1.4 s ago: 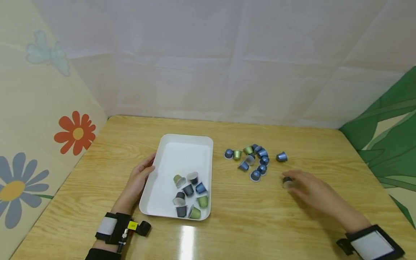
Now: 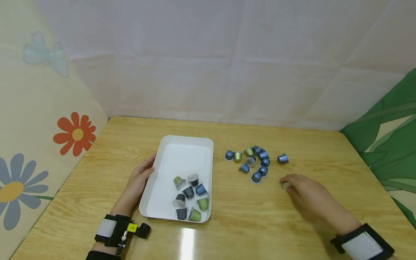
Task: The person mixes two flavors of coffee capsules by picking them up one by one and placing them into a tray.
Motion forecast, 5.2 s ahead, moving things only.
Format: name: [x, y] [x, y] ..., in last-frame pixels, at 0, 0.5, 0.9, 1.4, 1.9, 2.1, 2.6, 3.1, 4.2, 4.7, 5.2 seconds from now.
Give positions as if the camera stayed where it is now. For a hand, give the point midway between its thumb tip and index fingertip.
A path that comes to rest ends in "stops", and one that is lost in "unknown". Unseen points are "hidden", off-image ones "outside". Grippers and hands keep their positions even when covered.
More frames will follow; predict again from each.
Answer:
dark gray coffee capsule: [287, 185] [272, 186] [252, 181] [240, 177] [230, 178] [227, 179] [216, 180] [202, 183] [194, 196] [189, 200] [190, 200]
right hand: [292, 186] [276, 185] [257, 182] [245, 179] [236, 180] [232, 181] [221, 181] [208, 184] [199, 198] stops

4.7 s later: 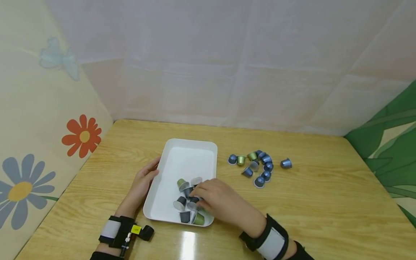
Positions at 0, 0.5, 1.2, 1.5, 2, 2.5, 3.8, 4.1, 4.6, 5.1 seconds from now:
blue coffee capsule: [248, 173] [248, 173] [248, 173] [248, 173] [248, 173] [247, 172] [246, 173] [246, 171] [235, 170] [209, 185]
right hand: [203, 202] [204, 199] [219, 182] [232, 172] [254, 169] [254, 171] [253, 176] [253, 174] [240, 171] [217, 184]

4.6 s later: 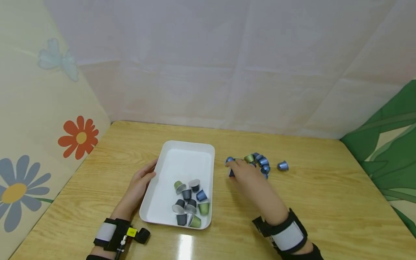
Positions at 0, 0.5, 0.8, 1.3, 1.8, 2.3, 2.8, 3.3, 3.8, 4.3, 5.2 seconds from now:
blue coffee capsule: [232, 173] [206, 187] [199, 196] [198, 199] stops
right hand: [237, 173] [213, 187] [205, 195] [206, 198] [232, 183] [260, 183] [265, 182] [263, 183] [263, 187] [264, 185] [260, 186]

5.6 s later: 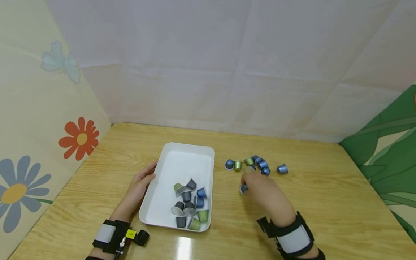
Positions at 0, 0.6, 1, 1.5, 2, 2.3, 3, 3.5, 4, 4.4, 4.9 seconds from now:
blue coffee capsule: [244, 188] [228, 187] [212, 192] [199, 201] [186, 213] [186, 215] [186, 217] stops
right hand: [252, 191] [237, 190] [222, 194] [211, 202] [197, 211] [192, 216] [192, 220] [201, 203] [230, 181] [249, 176] [262, 176]

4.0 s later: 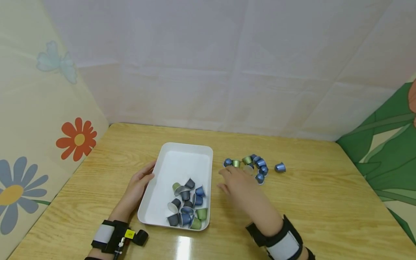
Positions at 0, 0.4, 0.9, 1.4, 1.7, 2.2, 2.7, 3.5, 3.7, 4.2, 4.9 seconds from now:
blue coffee capsule: [259, 178] [259, 178] [259, 178] [259, 178] [258, 177] [257, 178] [257, 180] [258, 179] [258, 178] [255, 177] [241, 171]
right hand: [228, 180] [247, 175] [261, 174] [269, 179] [267, 179] [265, 180] [265, 182] [267, 180] [266, 181] [263, 179] [249, 175]

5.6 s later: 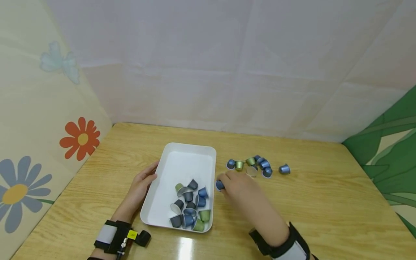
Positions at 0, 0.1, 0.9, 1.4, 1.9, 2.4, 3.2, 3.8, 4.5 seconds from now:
blue coffee capsule: [220, 185] [217, 188] [205, 200] [203, 201] stops
dark capsule with silver lid: [252, 171] [252, 171] [252, 171] [252, 171] [252, 171] [252, 171] [250, 171] [251, 174] [251, 180]
right hand: [230, 185] [226, 189] [220, 201] [218, 202] [218, 198] [240, 181] [255, 173] [258, 175] [257, 177]

